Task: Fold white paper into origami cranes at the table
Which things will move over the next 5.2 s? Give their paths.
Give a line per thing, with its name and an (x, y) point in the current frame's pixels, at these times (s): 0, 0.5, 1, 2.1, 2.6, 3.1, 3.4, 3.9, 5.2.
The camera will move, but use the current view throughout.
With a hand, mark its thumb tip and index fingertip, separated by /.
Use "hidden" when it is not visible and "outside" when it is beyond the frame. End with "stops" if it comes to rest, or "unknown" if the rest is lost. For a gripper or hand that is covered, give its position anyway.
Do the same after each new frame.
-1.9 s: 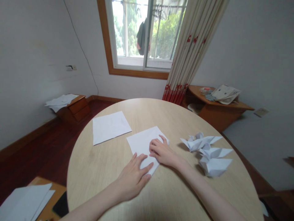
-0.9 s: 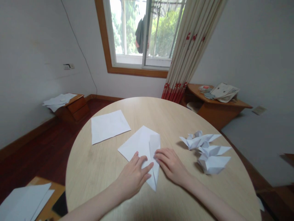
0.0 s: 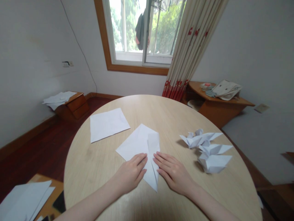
left hand: (145, 169)/(149, 159) (146, 169)/(151, 160) (147, 168)/(153, 160) (144, 170)/(152, 162) (144, 170)/(152, 162) (144, 169)/(152, 162) (144, 169)/(152, 161) (145, 169)/(153, 161) (151, 164)/(149, 165)
right hand: (159, 169)/(151, 160) (158, 169)/(150, 161) (159, 168)/(151, 160) (162, 170)/(155, 162) (159, 180)/(156, 166) (156, 201)/(155, 182) (154, 212)/(154, 191) (157, 209)/(155, 195) (160, 157)/(167, 163)

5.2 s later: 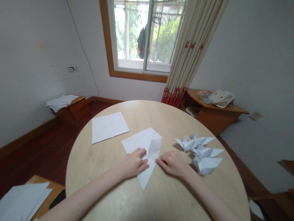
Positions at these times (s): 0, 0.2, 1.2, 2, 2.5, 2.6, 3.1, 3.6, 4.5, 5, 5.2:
white paper sheet: (145, 148) (145, 147) (147, 149) (147, 149) (146, 149) (145, 149) (140, 157) (141, 164) (136, 173) (136, 174) (135, 177)
left hand: (148, 165)/(146, 166) (150, 168)/(146, 167) (148, 170)/(146, 161) (156, 201)/(154, 160) (154, 193)/(155, 165) (154, 185)/(156, 166) (151, 175)/(152, 180) (149, 183)/(143, 183) (160, 161)/(149, 167) (153, 167)/(146, 169) (151, 168)/(148, 169)
right hand: (157, 158)/(163, 165) (157, 161)/(163, 168) (160, 158)/(158, 160) (164, 163)/(157, 164) (165, 164)/(157, 166) (166, 164)/(156, 166) (160, 162)/(159, 163) (161, 156)/(161, 161) (157, 160)/(156, 163) stops

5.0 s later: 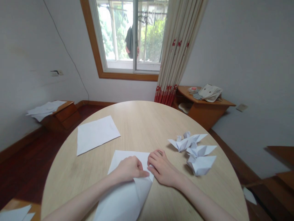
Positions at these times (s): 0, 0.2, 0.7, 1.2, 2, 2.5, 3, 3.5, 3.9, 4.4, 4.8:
white paper sheet: (128, 185) (128, 189) (132, 188) (132, 189) stops
left hand: (147, 174)/(140, 177) (145, 176)/(141, 177) (147, 182)/(142, 185) (146, 182)/(142, 185) (145, 180)/(143, 185) (145, 180)/(146, 180) (146, 180)/(153, 181) (146, 182)/(154, 181) stops
right hand: (149, 166)/(149, 169) (148, 167)/(149, 169) (149, 172)/(151, 169) (151, 170)/(153, 168) (149, 170)/(152, 168) (150, 169)/(151, 167) (155, 163)/(154, 155) (156, 167)/(163, 173) (156, 165)/(162, 172) (157, 159)/(163, 165) (158, 157)/(163, 163)

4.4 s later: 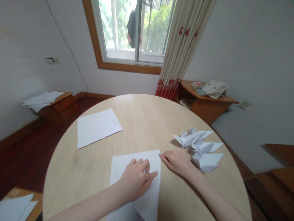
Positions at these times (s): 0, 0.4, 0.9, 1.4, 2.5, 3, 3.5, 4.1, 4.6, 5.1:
white paper sheet: (136, 185) (136, 185) (135, 185) (135, 186) (135, 187) (135, 188) (135, 187) (132, 180) (133, 180) (135, 175)
left hand: (151, 177)/(157, 176) (151, 176)/(157, 176) (150, 177)/(158, 175) (151, 176)/(157, 175) (153, 174)/(154, 177) (153, 175)/(155, 175) (152, 176)/(156, 174) (148, 168)/(153, 165) (147, 159)/(146, 160) (149, 170)/(143, 158)
right hand: (161, 154)/(166, 160) (161, 152)/(165, 158) (163, 148)/(166, 156) (161, 152)/(164, 157) (160, 177)/(170, 190) (161, 177)/(173, 192) (162, 177)/(175, 185) (155, 153)/(165, 163) (156, 151)/(149, 150) (156, 151)/(157, 155)

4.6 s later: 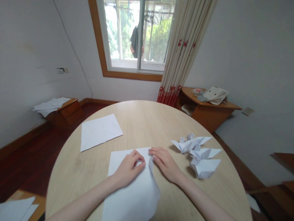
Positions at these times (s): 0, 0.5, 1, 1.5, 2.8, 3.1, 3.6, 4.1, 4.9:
white paper sheet: (131, 184) (133, 179) (133, 174) (137, 161) (143, 158) (145, 158) (147, 158) (146, 155) (144, 154)
left hand: (145, 163)/(145, 165) (147, 175)/(142, 163) (150, 182)/(145, 161) (140, 167)/(142, 155) (137, 158)/(139, 148) (136, 156)/(138, 149) (139, 191)/(132, 181) (130, 183)/(134, 182) (131, 174)/(129, 177)
right hand: (154, 156)/(148, 155) (154, 156)/(155, 160) (156, 164)/(147, 154) (157, 169)/(149, 164) (145, 188)/(138, 177) (143, 185)/(139, 175) (140, 185)/(140, 173) (159, 189)/(144, 174) (157, 160)/(157, 166)

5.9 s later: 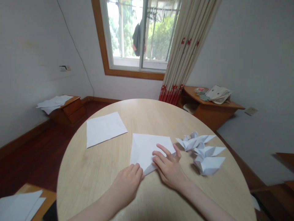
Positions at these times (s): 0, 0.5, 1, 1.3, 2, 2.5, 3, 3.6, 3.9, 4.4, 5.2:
left hand: (141, 174)/(140, 178) (141, 175)/(142, 179) (137, 175)/(143, 173) (142, 180)/(143, 171) (142, 180)/(154, 171) (143, 180)/(154, 172) (142, 180)/(153, 169) (147, 180)/(153, 166) (150, 178)/(151, 168) (150, 178)/(149, 166) (149, 180)/(148, 163)
right hand: (155, 161)/(152, 163) (157, 163)/(155, 168) (154, 160)/(153, 164) (152, 158)/(151, 161) (151, 159)/(151, 160) (150, 160)/(148, 161) (150, 160)/(148, 160) (157, 166)/(150, 164) (157, 174)/(149, 166) (157, 175)/(151, 168) (156, 177)/(150, 168)

